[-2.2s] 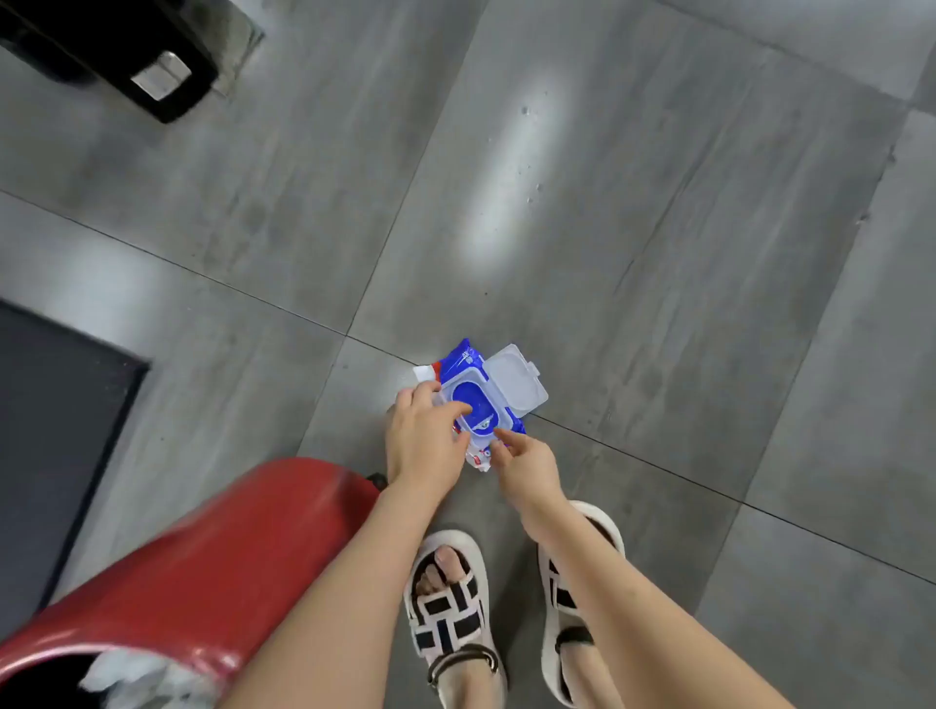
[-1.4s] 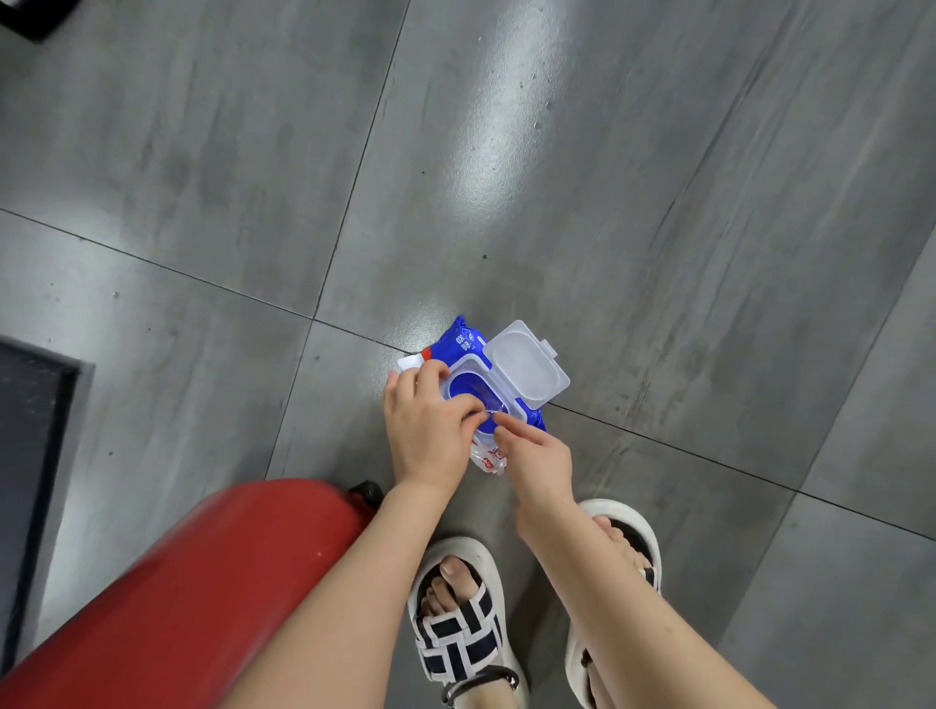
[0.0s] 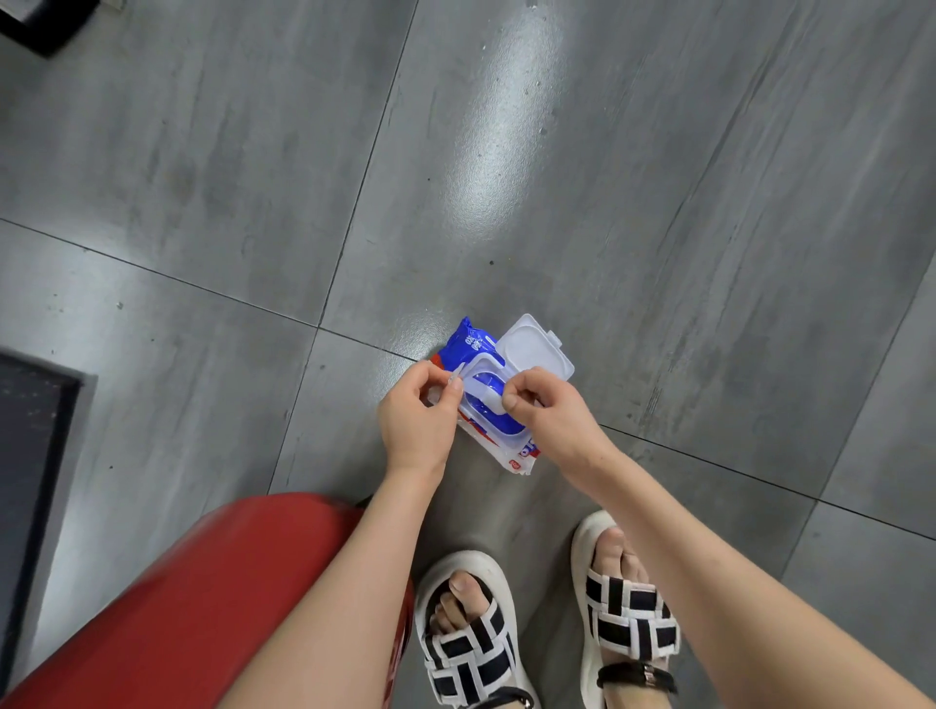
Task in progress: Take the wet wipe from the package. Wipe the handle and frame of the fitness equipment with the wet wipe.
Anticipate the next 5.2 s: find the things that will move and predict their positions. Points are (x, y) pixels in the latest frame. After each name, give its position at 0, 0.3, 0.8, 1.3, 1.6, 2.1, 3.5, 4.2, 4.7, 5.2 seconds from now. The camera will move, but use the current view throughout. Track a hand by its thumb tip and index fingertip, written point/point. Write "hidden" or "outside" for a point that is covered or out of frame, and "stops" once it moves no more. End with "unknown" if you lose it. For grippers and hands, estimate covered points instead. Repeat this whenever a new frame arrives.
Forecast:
white wet wipe: (490, 398) (511, 399) (576, 415) hidden hidden hidden hidden hidden hidden hidden
left hand: (455, 379)/(453, 387) (459, 372)/(455, 383) (508, 427)/(500, 388) unknown
right hand: (506, 396)/(504, 403) (535, 392)/(546, 399) (642, 413)/(647, 435) unknown

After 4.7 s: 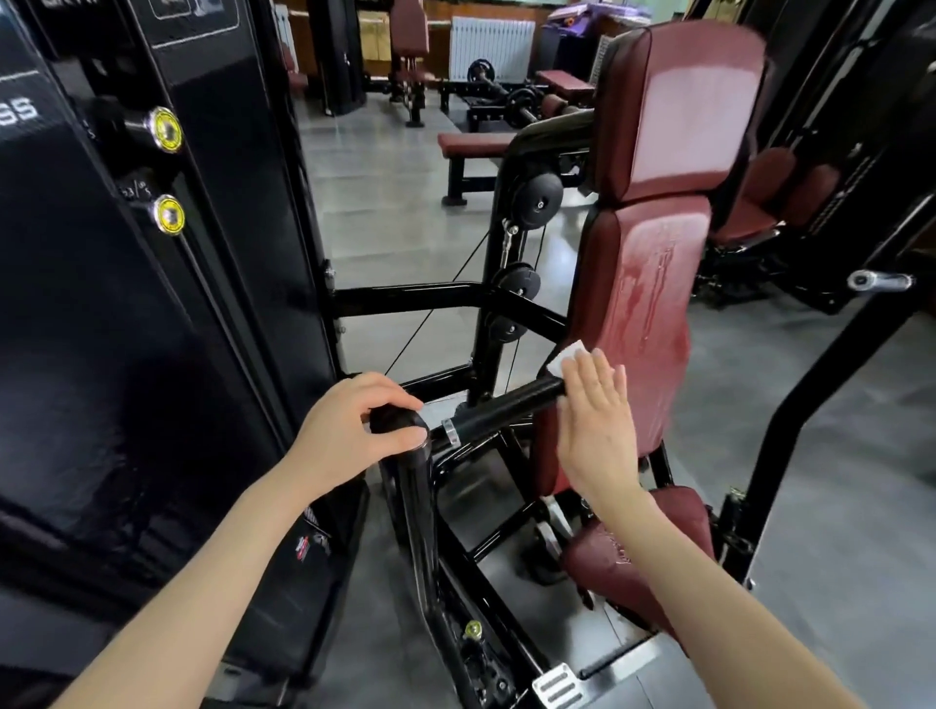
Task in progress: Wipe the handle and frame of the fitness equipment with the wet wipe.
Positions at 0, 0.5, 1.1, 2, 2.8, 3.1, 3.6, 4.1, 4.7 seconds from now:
white wet wipe: (566, 360) (489, 400) (556, 368) (507, 390) (447, 436) (402, 396) (380, 433) (374, 426) (384, 463)
left hand: (426, 430)/(429, 408) (428, 435)/(431, 411) (428, 437)/(435, 413) (400, 432)/(398, 386) (348, 435)/(359, 402) (368, 412)/(379, 387) (369, 411)/(379, 399) (364, 419)/(368, 411) (383, 466)/(380, 441)
right hand: (575, 398)/(575, 362) (511, 457)/(499, 395) (562, 387)/(568, 361) (538, 441)/(512, 396) (444, 468)/(419, 430) (400, 435)/(385, 402) (403, 430)/(369, 405) (409, 431)/(380, 417) (461, 491)/(441, 477)

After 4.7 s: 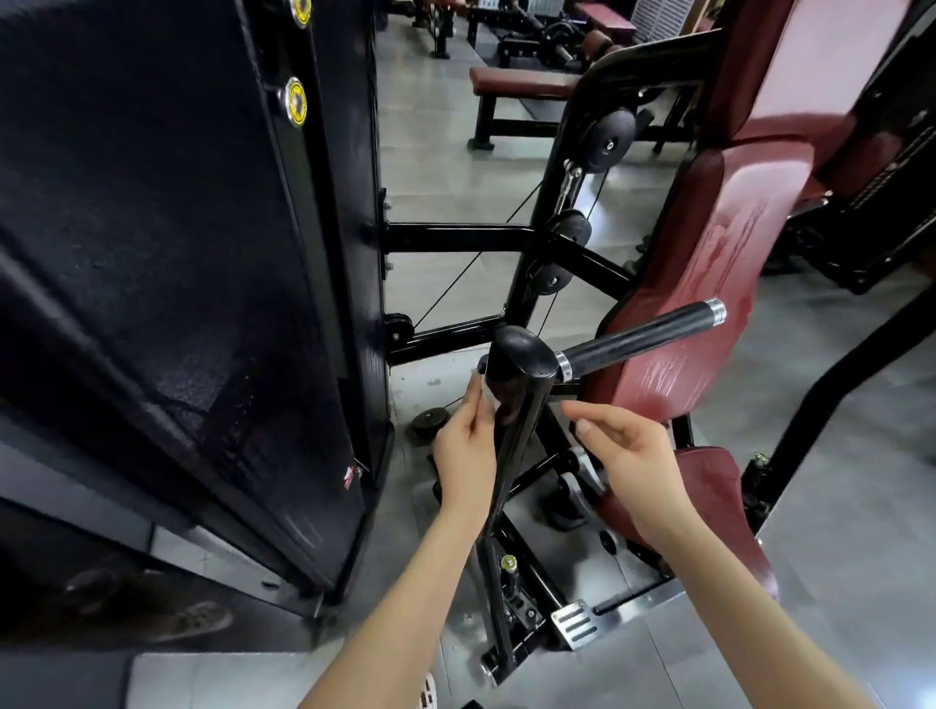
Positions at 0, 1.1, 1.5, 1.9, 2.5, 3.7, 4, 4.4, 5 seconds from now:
white wet wipe: (487, 392) (569, 382) (536, 412) (650, 405) (647, 332) (504, 424) (487, 434) (468, 463) (473, 490)
left hand: (489, 394)/(481, 371) (498, 425)/(509, 401) (540, 369)/(542, 335) (540, 372)/(539, 344) (538, 377)/(555, 355) (458, 451)/(487, 436) (437, 453)/(472, 436) (417, 457)/(451, 449) (445, 494)/(471, 488)
right hand: (574, 423)/(561, 407) (569, 393)/(571, 363) (534, 431)/(544, 397) (656, 406)/(657, 384) (628, 365)/(639, 332) (491, 461)/(493, 410) (483, 474)/(486, 428) (469, 507)/(474, 471) (480, 523)/(471, 495)

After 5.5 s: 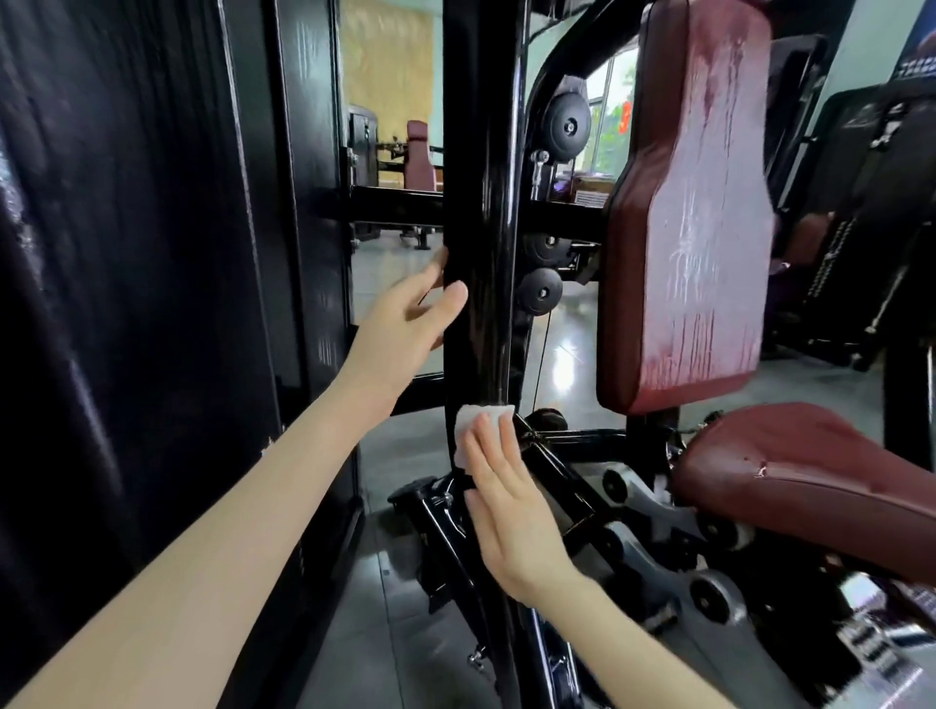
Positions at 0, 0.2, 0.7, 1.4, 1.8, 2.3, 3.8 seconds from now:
white wet wipe: (480, 430) (503, 357) (510, 383) (509, 465) (513, 489) (512, 524) (469, 470)
left hand: (469, 284)/(454, 254) (480, 320)/(456, 253) (478, 344)/(444, 266) (482, 407)/(450, 333) (482, 410)/(448, 341) (479, 467)/(439, 403) (421, 491)/(430, 463)
right hand: (471, 475)/(467, 417) (495, 387)/(515, 332) (507, 392)/(500, 350) (506, 490)/(492, 471) (504, 480)/(505, 460) (498, 533)/(520, 485) (457, 547)/(464, 497)

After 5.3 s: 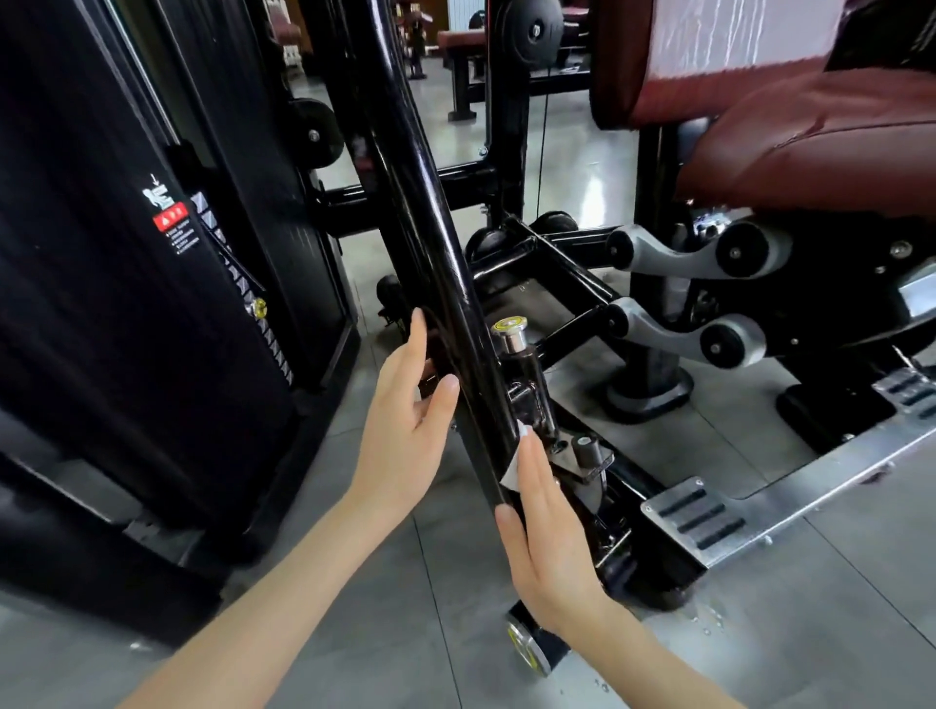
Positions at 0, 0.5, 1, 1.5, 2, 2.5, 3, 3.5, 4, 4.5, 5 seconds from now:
white wet wipe: (518, 459) (500, 419) (551, 425) (548, 403) (523, 345) (554, 427) (579, 483) (608, 453) (524, 589) (551, 643) (604, 499)
left hand: (455, 373)/(419, 306) (436, 418)/(437, 340) (454, 425)/(439, 343) (463, 435)/(440, 350) (463, 442)/(439, 351) (465, 444)/(440, 354) (467, 449)/(443, 360) (462, 448)/(442, 356) (454, 505)/(463, 428) (455, 529)/(471, 459) (473, 500)/(523, 485)
right hand: (502, 495)/(527, 422) (486, 455)/(509, 391) (558, 450)/(554, 395) (535, 391)/(534, 376) (501, 349)/(500, 341) (551, 422)/(537, 424) (586, 477)/(580, 496) (622, 460)/(602, 443) (553, 584)/(533, 563) (570, 646)/(554, 639) (612, 502)/(588, 515)

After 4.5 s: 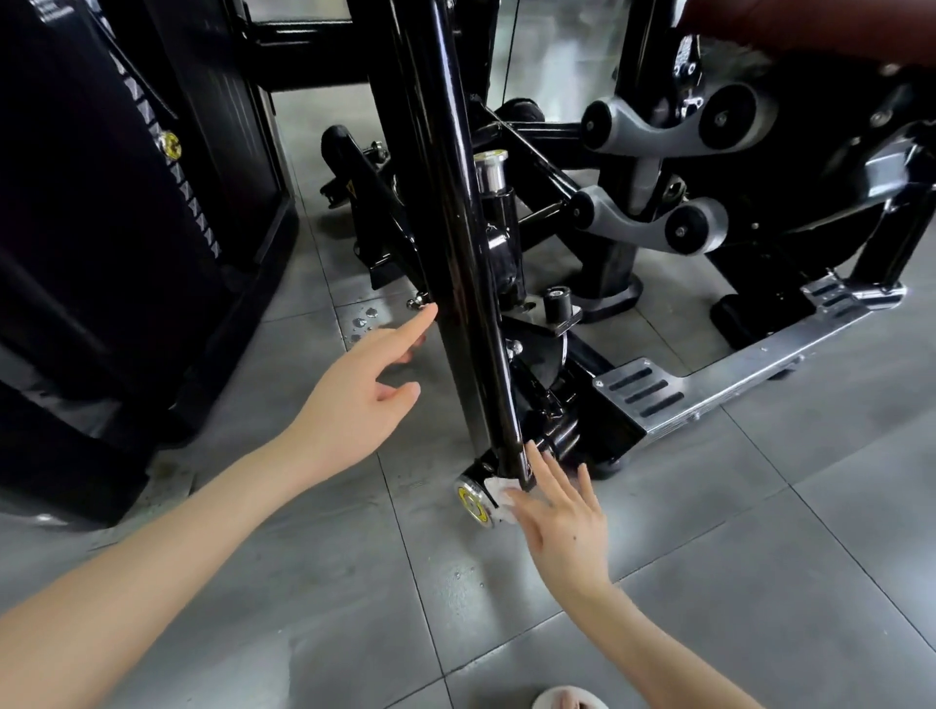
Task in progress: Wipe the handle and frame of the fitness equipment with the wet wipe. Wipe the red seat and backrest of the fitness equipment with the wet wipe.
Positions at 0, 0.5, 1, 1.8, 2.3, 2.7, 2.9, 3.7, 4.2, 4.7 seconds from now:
white wet wipe: (503, 497) (563, 369) (563, 326) outside outside outside outside outside outside (796, 6)
left hand: (417, 378)/(440, 299) (439, 346)/(493, 332) (478, 236)/(479, 229) outside outside outside outside outside outside outside
right hand: (521, 498)/(505, 494) (569, 373)/(546, 383) (565, 328)/(549, 352) outside outside outside outside outside outside (878, 26)/outside

